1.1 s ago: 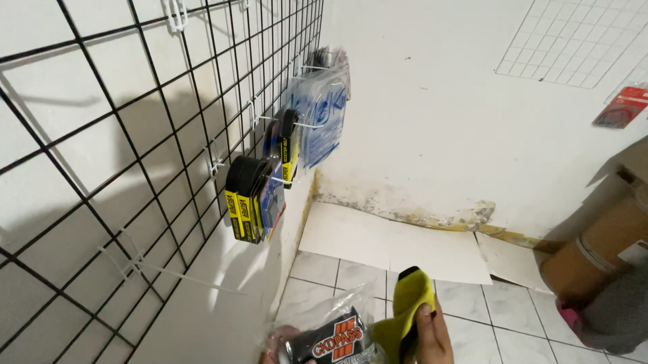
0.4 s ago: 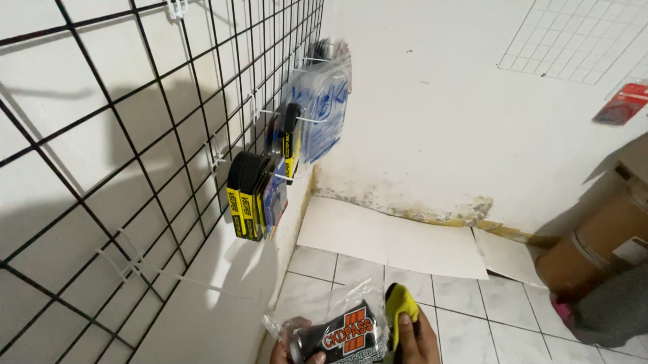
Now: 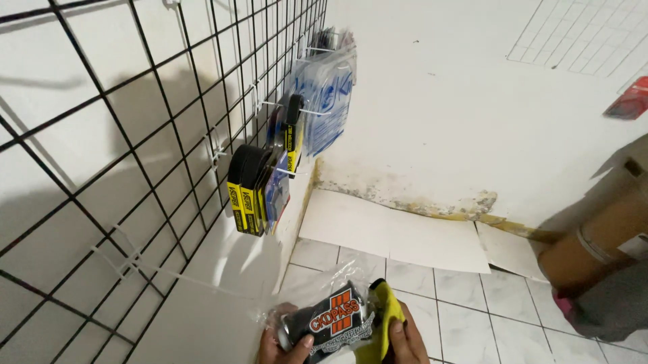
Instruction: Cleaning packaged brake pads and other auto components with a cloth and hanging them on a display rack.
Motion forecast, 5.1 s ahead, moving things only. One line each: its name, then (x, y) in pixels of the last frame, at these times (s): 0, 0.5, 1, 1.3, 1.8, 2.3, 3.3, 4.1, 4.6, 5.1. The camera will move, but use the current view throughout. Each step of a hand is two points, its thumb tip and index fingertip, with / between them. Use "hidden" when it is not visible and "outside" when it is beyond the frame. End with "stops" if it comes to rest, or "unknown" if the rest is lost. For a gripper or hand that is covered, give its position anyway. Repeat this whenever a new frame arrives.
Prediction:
black auto part in clear plastic bag with orange logo: (324, 322) (345, 318) (372, 327) (370, 334) (348, 319) (353, 320) (349, 342) (345, 336) (351, 336) (351, 344)
yellow and black cloth: (383, 318) (396, 318) (414, 320) (407, 320) (408, 315) (394, 319) (379, 339) (368, 329) (390, 331) (387, 332)
left hand: (308, 342)/(298, 314) (321, 340)/(319, 309) (340, 357)/(326, 291) (350, 359)/(356, 325) (343, 350)/(343, 322) (342, 347)/(346, 323) (340, 319)/(337, 324) (327, 309)/(329, 314) (318, 302)/(327, 295) (316, 302)/(319, 304)
right hand: (397, 324)/(381, 301) (401, 313)/(392, 298) (414, 327)/(412, 316) (407, 327)/(404, 324) (423, 318)/(413, 294) (385, 327)/(383, 323) (375, 346)/(380, 339) (364, 337)/(365, 320) (396, 344)/(391, 321) (398, 348)/(390, 330)

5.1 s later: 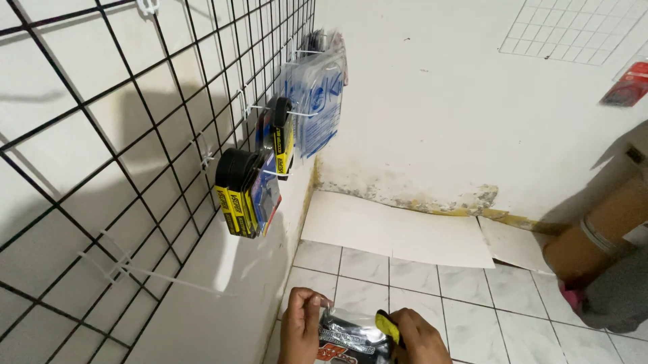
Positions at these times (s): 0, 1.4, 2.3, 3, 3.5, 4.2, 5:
black auto part in clear plastic bag with orange logo: (352, 340) (365, 346) (377, 331) (370, 334) (361, 324) (348, 311) (344, 303)
yellow and black cloth: (388, 327) (412, 329) (431, 321) (452, 317) (360, 329) (403, 318) (412, 322)
left hand: (316, 299)/(319, 301) (323, 305)/(328, 311) (342, 330)/(341, 308) (334, 317)/(332, 316) (348, 335)/(344, 331) (344, 299)/(340, 295) (312, 284)/(312, 279)
right hand: (400, 342)/(391, 324) (413, 339)/(406, 327) (424, 324)/(421, 314) (455, 317)/(446, 306) (355, 345)/(356, 306) (403, 304)/(398, 287) (427, 300)/(421, 291)

